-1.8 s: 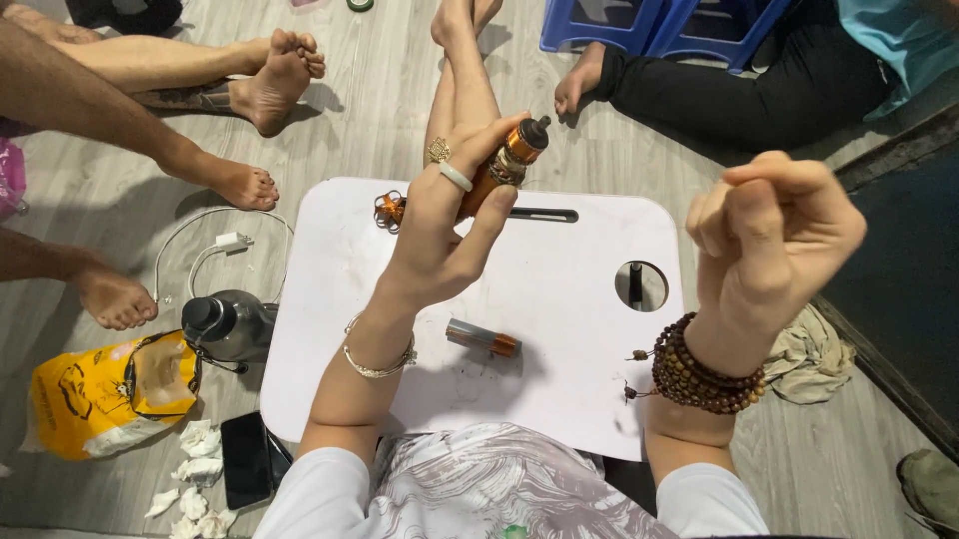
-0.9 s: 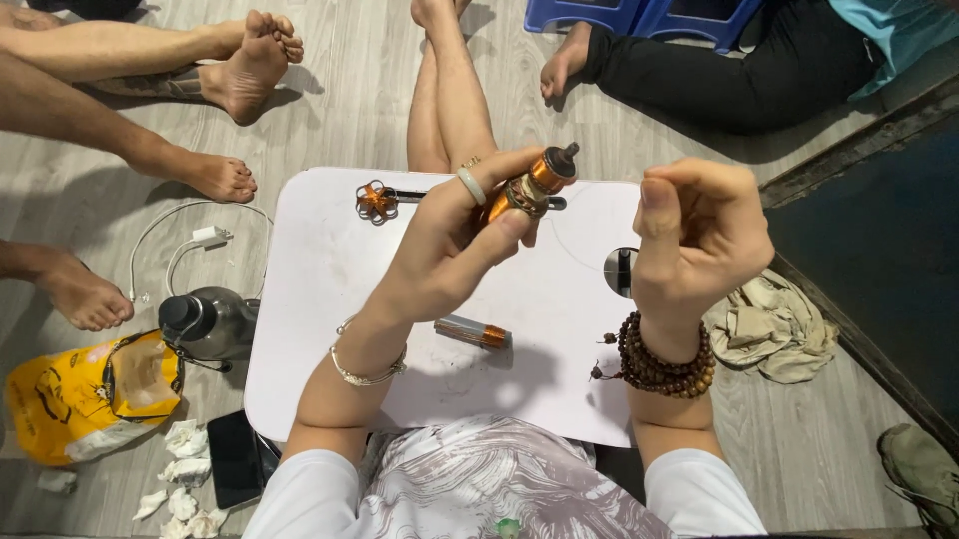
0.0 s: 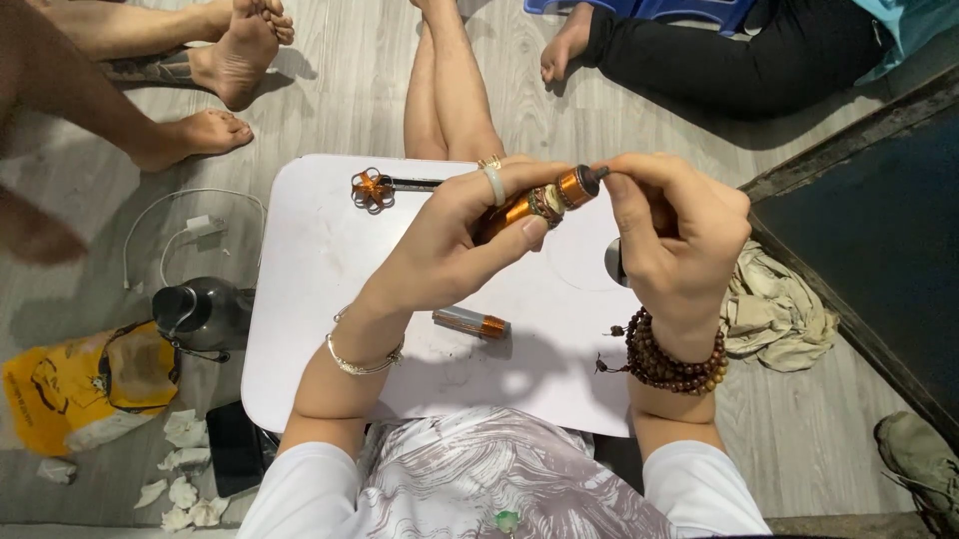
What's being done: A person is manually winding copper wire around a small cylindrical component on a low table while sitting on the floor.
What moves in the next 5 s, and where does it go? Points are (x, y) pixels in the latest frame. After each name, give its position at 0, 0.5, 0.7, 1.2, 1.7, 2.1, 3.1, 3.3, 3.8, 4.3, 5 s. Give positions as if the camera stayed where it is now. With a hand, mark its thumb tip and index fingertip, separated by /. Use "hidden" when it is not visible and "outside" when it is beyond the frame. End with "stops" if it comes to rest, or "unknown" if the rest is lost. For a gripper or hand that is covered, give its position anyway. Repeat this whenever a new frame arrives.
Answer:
copper-wound cylindrical rotor with black tip: (541, 205) (547, 205) (525, 187) (549, 210) (553, 218) (550, 220) (542, 202) (545, 205) stops
thin copper wire strand: (560, 275) (569, 257) (577, 235) (551, 269) (545, 300) (544, 301) (552, 250) (546, 284) (533, 292) (534, 293) (528, 300)
left hand: (544, 234)/(574, 178) (544, 234)/(576, 181) (526, 219)/(555, 160) (538, 237)/(574, 182) (538, 242)/(580, 189) (534, 240)/(579, 188) (537, 229)/(570, 171) (541, 233)/(575, 175) (539, 230)/(570, 173) (541, 234)/(573, 182) (542, 233)/(573, 185)
right hand: (607, 177)/(604, 165) (623, 185)/(636, 176) (696, 182)/(704, 174) (645, 219)/(663, 208) (636, 231)/(642, 218) (625, 222)/(637, 208) (593, 237)/(622, 205) (594, 229)/(607, 218) (569, 225)/(574, 202) (575, 214)/(579, 214) (568, 209)/(572, 211)

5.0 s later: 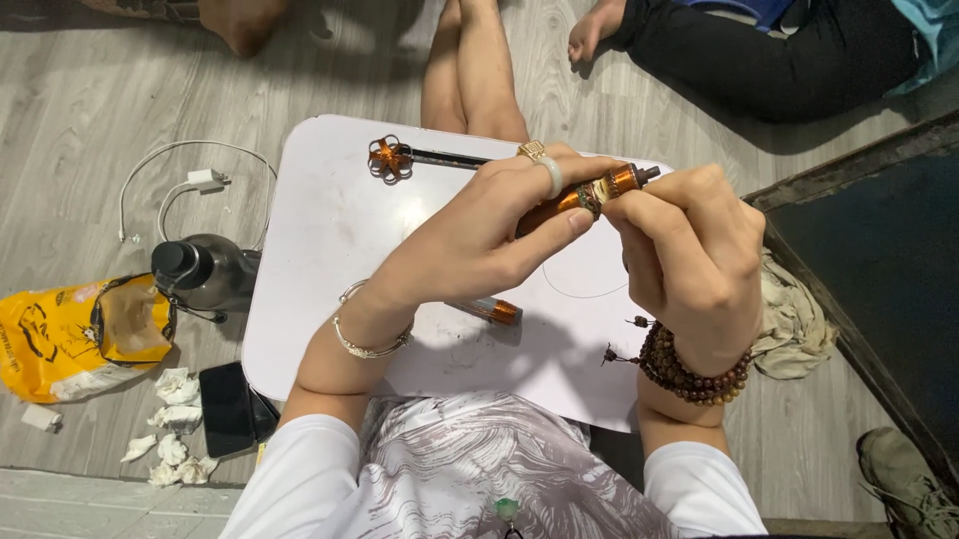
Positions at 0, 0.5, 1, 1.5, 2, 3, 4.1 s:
copper-wound cylindrical rotor with black tip: (587, 196) (585, 195) (583, 197) (580, 193) (581, 197) (584, 205) (571, 160)
thin copper wire strand: (557, 287) (551, 291) (547, 296) (549, 296) (546, 297) (544, 303) (566, 273)
left hand: (584, 220)/(623, 172) (582, 217)/(618, 172) (576, 218)/(614, 176) (574, 215)/(612, 171) (574, 218)/(609, 179) (575, 223)/(611, 190) (566, 188)/(604, 126)
right hand: (609, 197)/(616, 200) (602, 205)/(608, 205) (601, 200)/(608, 202) (591, 209)/(601, 202) (600, 216)/(608, 203) (599, 227)/(609, 215) (684, 160)/(700, 150)

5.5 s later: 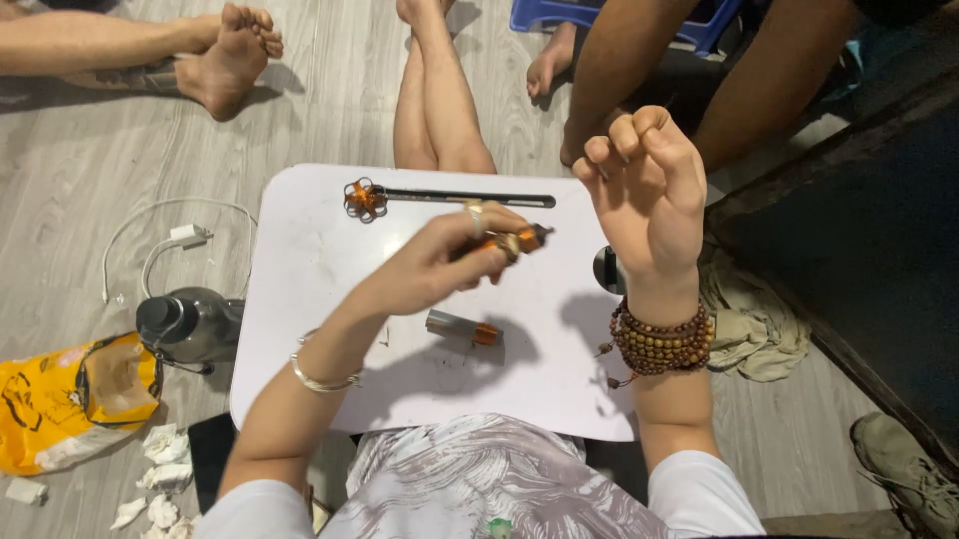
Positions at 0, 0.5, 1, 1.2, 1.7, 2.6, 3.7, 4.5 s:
copper-wound cylindrical rotor with black tip: (506, 244) (442, 292) (446, 321) (444, 311) (341, 174) (208, 142) (419, 204) (412, 230)
thin copper wire strand: hidden hidden hidden hidden (443, 230) (420, 213) (447, 256) (505, 237)
left hand: (495, 256)/(525, 235) (432, 294)/(454, 285) (435, 323)/(464, 323) (428, 311)/(457, 311) (340, 190)/(348, 146) (221, 153)/(206, 95) (419, 213)/(436, 177) (415, 240)/(427, 211)
right hand: (651, 135)/(646, 125) (519, 279)/(509, 265) (471, 312)/(468, 304) (476, 307)/(478, 306) (528, 269)/(526, 266) (578, 259)/(577, 257) (526, 265)/(485, 261) (655, 184)/(627, 164)

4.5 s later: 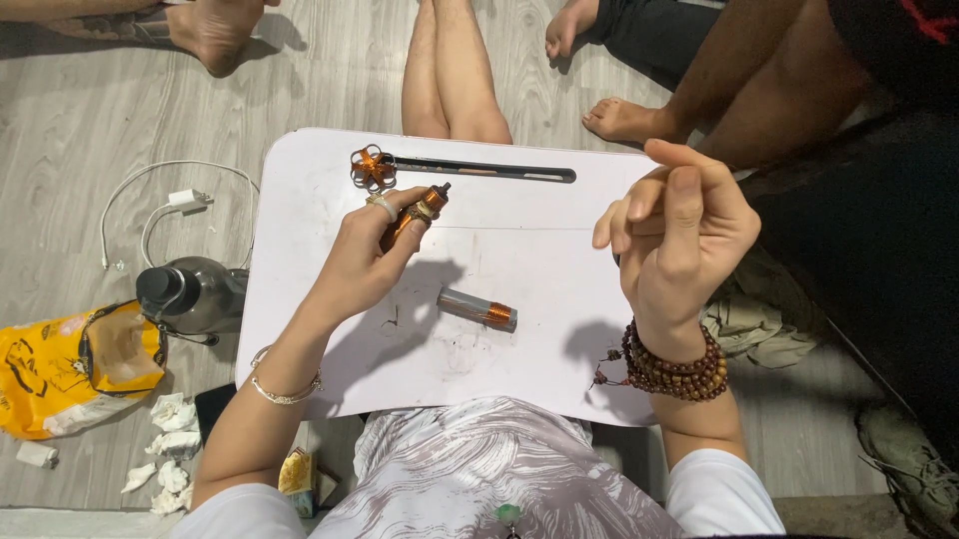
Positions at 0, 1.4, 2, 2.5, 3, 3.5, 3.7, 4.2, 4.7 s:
copper-wound cylindrical rotor with black tip: (418, 214) (497, 212) (510, 230) (513, 229) (517, 223) (510, 210) (515, 211) (514, 205) (518, 201)
thin copper wire strand: (517, 228) (532, 237) (542, 257) (544, 244) (537, 243) (548, 251) (537, 238) (548, 226) (533, 228)
left hand: (421, 225)/(434, 194) (492, 243)/(525, 172) (500, 259)/(544, 189) (506, 264)/(542, 189) (515, 251)/(545, 180) (510, 243)/(538, 166) (515, 243)/(542, 169) (512, 236)/(533, 161) (516, 229)/(533, 157)
right hand: (685, 175)/(654, 151) (564, 240)/(565, 241) (563, 250)/(575, 243) (558, 238)/(572, 235) (545, 241)/(551, 239) (560, 235)/(566, 230) (552, 227)/(553, 233) (569, 224)/(578, 224) (541, 218)/(548, 213)

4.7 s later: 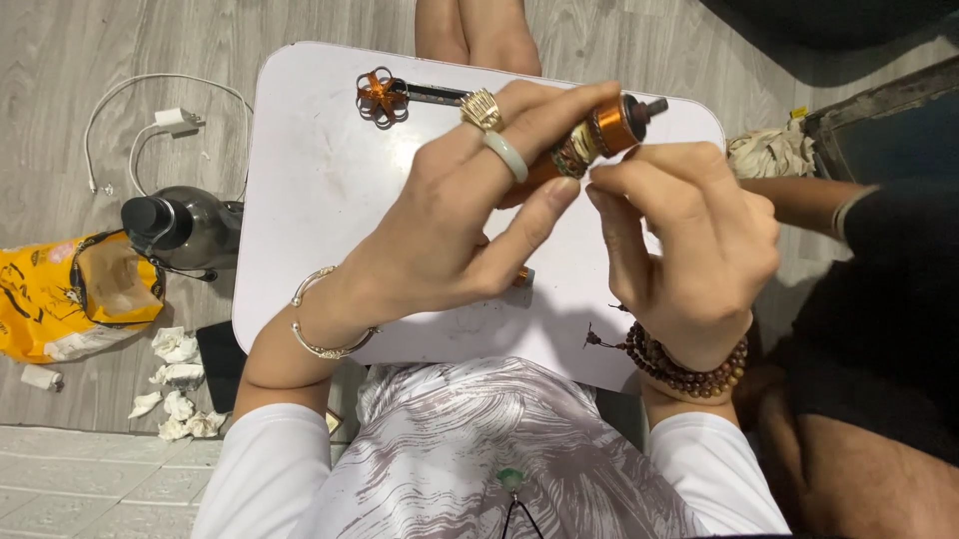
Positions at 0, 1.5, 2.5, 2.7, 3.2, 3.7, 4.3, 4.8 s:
copper-wound cylindrical rotor with black tip: (577, 148) (584, 129) (490, 85) (487, 84) (480, 84) (553, 147) (554, 153) (514, 124)
thin copper wire strand: (587, 183) (669, 151) (621, 134) (611, 139) (595, 171) (576, 211) (580, 198) (548, 181)
left hand: (568, 183)/(606, 92) (579, 164)/(617, 71) (485, 124)/(485, 4) (481, 126)/(478, 3) (478, 131)/(476, 7) (550, 188)/(595, 82) (560, 189)/(591, 102) (517, 166)/(545, 54)
right hand: (595, 171)/(609, 166) (624, 167)/(679, 140) (488, 214)/(469, 212) (475, 230)/(463, 227) (454, 267)/(464, 266) (618, 237)/(628, 162) (644, 191)/(621, 210) (505, 227)/(507, 229)

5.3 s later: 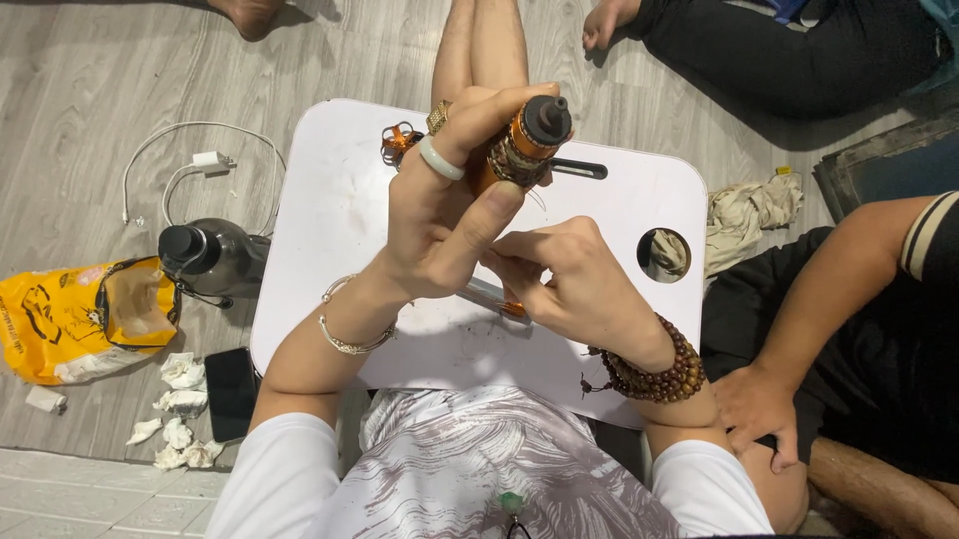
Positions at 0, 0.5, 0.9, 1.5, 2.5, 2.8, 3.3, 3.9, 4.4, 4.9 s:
copper-wound cylindrical rotor with black tip: (514, 156) (535, 168) (573, 208) (582, 207) (544, 163) (546, 168) (524, 164) (491, 127) (533, 157) (518, 135)
thin copper wire strand: (536, 204) (552, 213) (582, 246) (595, 239) hidden hidden hidden hidden hidden hidden
left hand: (519, 193)/(539, 97) (533, 206)/(562, 118) (566, 242)/(611, 169) (570, 241)/(616, 172) (539, 194)/(562, 110) (542, 201)/(562, 113) (523, 197)/(543, 103) (489, 162)/(492, 68) (523, 189)/(540, 104) (510, 166)/(520, 80)
right hand: (508, 272)/(488, 268) (572, 251)/(574, 214) (592, 242)/(598, 252) (586, 230)/(612, 237) (519, 290)/(494, 269) (520, 308)/(496, 287) (513, 291)/(486, 247) (499, 281)/(502, 280) (513, 296)/(513, 310) (517, 290)/(508, 305)

